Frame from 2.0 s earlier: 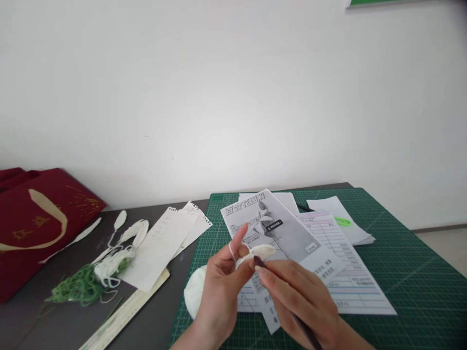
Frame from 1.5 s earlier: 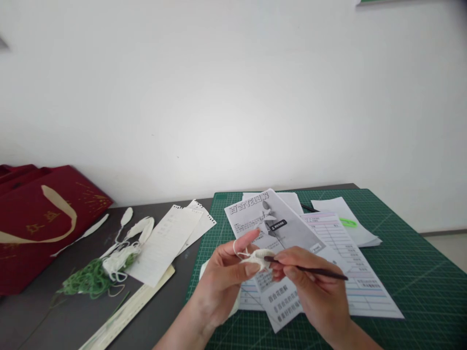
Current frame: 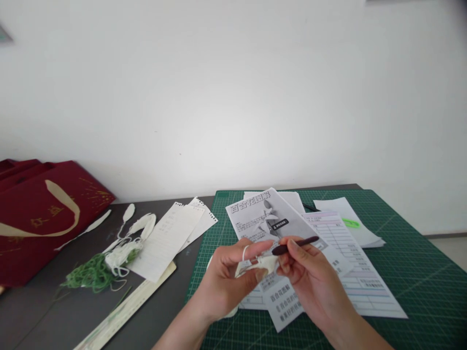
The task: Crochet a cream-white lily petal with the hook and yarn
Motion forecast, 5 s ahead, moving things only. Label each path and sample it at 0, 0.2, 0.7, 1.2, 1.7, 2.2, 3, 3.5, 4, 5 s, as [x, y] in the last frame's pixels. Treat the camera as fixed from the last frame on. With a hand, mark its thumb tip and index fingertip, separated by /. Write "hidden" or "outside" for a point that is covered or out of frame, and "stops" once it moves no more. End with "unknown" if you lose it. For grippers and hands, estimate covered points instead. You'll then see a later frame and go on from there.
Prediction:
dark-handled crochet hook: [290, 246] [294, 243] [294, 244] [292, 286] [306, 252] [308, 249] [295, 243] [292, 241] [292, 241] [314, 239]
cream-white crocheted petal: [264, 264] [264, 258] [263, 258] [260, 252] [259, 262] [255, 278] [267, 264] [268, 263] [267, 263] [249, 267]
left hand: [268, 270]/[273, 245] [265, 260]/[269, 238] [266, 256]/[257, 227] [264, 249]/[253, 221] [257, 257]/[251, 223] [256, 275]/[259, 234] [269, 261]/[255, 222] [269, 258]/[252, 225] [268, 259]/[253, 226] [266, 261]/[258, 231]
right hand: [289, 241]/[282, 241] [289, 239]/[282, 241] [287, 240]/[281, 237] [283, 283]/[272, 267] [295, 254]/[291, 246] [302, 250]/[297, 248] [289, 239]/[282, 240] [288, 235]/[282, 238] [289, 235]/[282, 238] [304, 234]/[298, 244]

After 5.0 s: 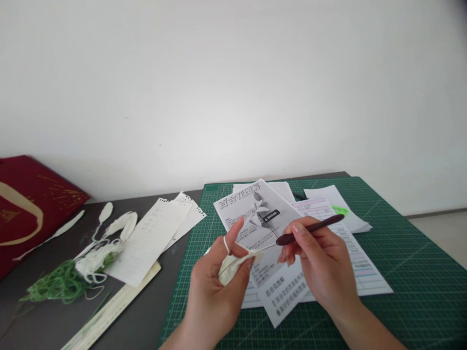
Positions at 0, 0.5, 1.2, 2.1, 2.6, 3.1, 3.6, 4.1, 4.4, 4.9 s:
dark-handled crochet hook: [305, 230] [313, 235] [302, 227] [302, 228] [317, 233] [323, 243] [328, 250] [326, 254] [317, 254] [285, 245]
cream-white crocheted petal: [235, 265] [237, 268] [259, 268] [261, 270] [261, 269] [260, 268] [261, 267] [261, 267] [259, 264] [250, 258]
left hand: [254, 257]/[246, 226] [255, 258]/[252, 234] [261, 267]/[255, 231] [263, 265]/[267, 265] [258, 261]/[257, 244] [256, 262]/[254, 243] [261, 262]/[257, 257] [259, 263]/[257, 255] [253, 258]/[251, 247] [251, 252]/[219, 210]
right hand: [294, 226]/[288, 237] [300, 229]/[292, 242] [296, 216]/[292, 233] [294, 217]/[295, 237] [313, 221]/[306, 238] [318, 233]/[305, 243] [319, 244]/[303, 252] [314, 249]/[300, 253] [298, 251]/[292, 247] [262, 250]/[266, 240]

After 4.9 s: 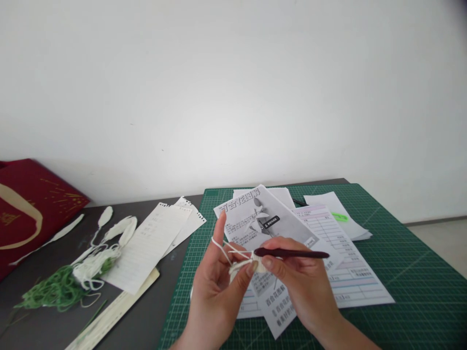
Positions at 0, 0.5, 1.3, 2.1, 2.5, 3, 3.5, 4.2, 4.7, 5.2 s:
dark-handled crochet hook: [286, 253] [291, 251] [315, 263] [307, 247] [306, 250] [326, 252] [307, 238] [300, 240] [296, 237] [309, 249]
cream-white crocheted petal: [252, 265] [259, 263] [266, 270] [273, 274] [272, 275] [280, 252] [280, 253] [277, 253] [274, 256] [267, 252]
left hand: [252, 259]/[220, 216] [247, 257]/[207, 214] [188, 220]/[189, 212] [185, 204]/[207, 195] [222, 212]/[234, 259] [283, 247]/[264, 205] [277, 252]/[264, 216] [271, 252]/[255, 210] [278, 254]/[256, 210] [269, 249]/[255, 217]
right hand: [263, 258]/[267, 247] [270, 257]/[277, 246] [282, 263]/[287, 258] [287, 259]/[289, 248] [285, 261]/[288, 249] [288, 248]/[294, 246] [296, 238]/[291, 231] [290, 238]/[285, 232] [288, 235]/[284, 233] [284, 249]/[282, 242]

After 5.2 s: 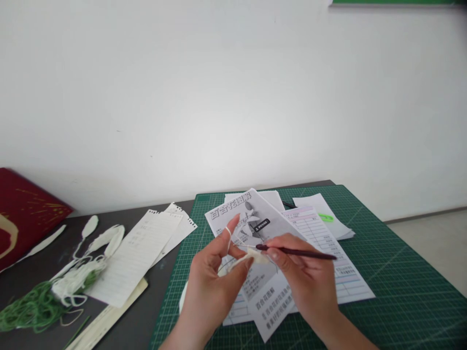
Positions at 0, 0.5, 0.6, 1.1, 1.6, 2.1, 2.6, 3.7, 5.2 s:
dark-handled crochet hook: [292, 252] [283, 242] [280, 241] [294, 245] [306, 249] [314, 263] [279, 300] [270, 300] [288, 242]
cream-white crocheted petal: [254, 257] [255, 260] [258, 266] [260, 281] [259, 280] [257, 276] [244, 258] [248, 250] [249, 258]
left hand: [255, 254]/[243, 223] [254, 262]/[244, 225] [255, 266]/[246, 227] [261, 277]/[256, 238] [259, 277]/[254, 238] [257, 270]/[251, 232] [250, 256]/[239, 229] [244, 251]/[226, 218] [257, 259]/[244, 226]
right hand: [270, 253]/[267, 247] [274, 244]/[273, 242] [276, 239]/[273, 241] [291, 240]/[285, 250] [297, 251]/[289, 258] [293, 267]/[283, 272] [263, 306]/[250, 294] [266, 289]/[248, 282] [281, 236]/[273, 242]

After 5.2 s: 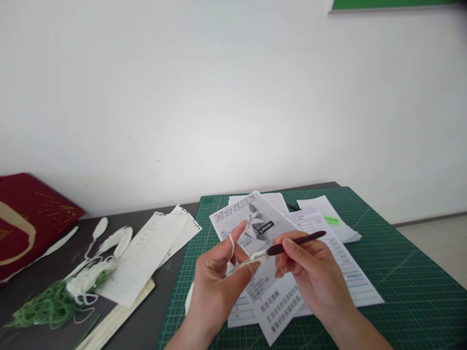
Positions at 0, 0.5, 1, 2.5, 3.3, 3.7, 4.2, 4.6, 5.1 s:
dark-handled crochet hook: [292, 244] [281, 298] [303, 267] [298, 261] [301, 254] [301, 256] [284, 245] [284, 246] [294, 281]
cream-white crocheted petal: [254, 260] [259, 251] [255, 267] [244, 259] [252, 274] [249, 290] [252, 272] [255, 265] [246, 260]
left hand: [261, 261]/[248, 228] [256, 253]/[243, 225] [253, 271]/[249, 226] [253, 259]/[249, 230] [247, 281]/[251, 234] [240, 296]/[252, 243] [256, 280]/[255, 238] [255, 270]/[253, 231] [254, 263]/[255, 243]
right hand: [285, 238]/[277, 244] [275, 283]/[259, 270] [287, 270]/[281, 267] [278, 261]/[273, 251] [294, 258]/[288, 253] [296, 258]/[290, 255] [280, 240]/[275, 241] [277, 243]/[271, 242] [272, 271]/[262, 259]

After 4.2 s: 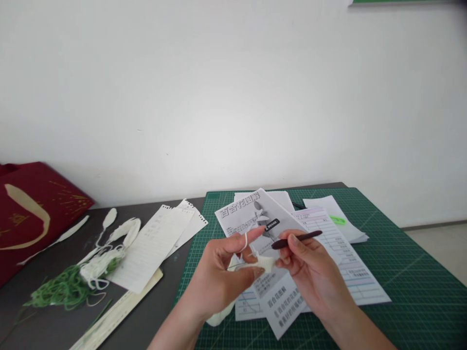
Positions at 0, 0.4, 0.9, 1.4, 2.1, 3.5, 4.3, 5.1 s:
dark-handled crochet hook: [293, 240] [294, 241] [304, 274] [296, 242] [322, 255] [281, 290] [325, 246] [287, 291]
cream-white crocheted petal: [262, 264] [264, 258] [255, 253] [268, 270] [268, 282] [255, 247] [270, 269] [264, 244]
left hand: [265, 272]/[264, 232] [263, 263]/[262, 226] [263, 256]/[264, 237] [269, 277]/[266, 235] [269, 284]/[272, 245] [256, 248]/[240, 217] [269, 269]/[266, 234] [260, 246]/[251, 218]
right hand: [290, 235]/[284, 235] [287, 237]/[280, 237] [281, 264]/[273, 252] [292, 238]/[286, 243] [313, 263]/[304, 268] [281, 293]/[262, 281] [316, 244]/[305, 248] [282, 284]/[267, 272]

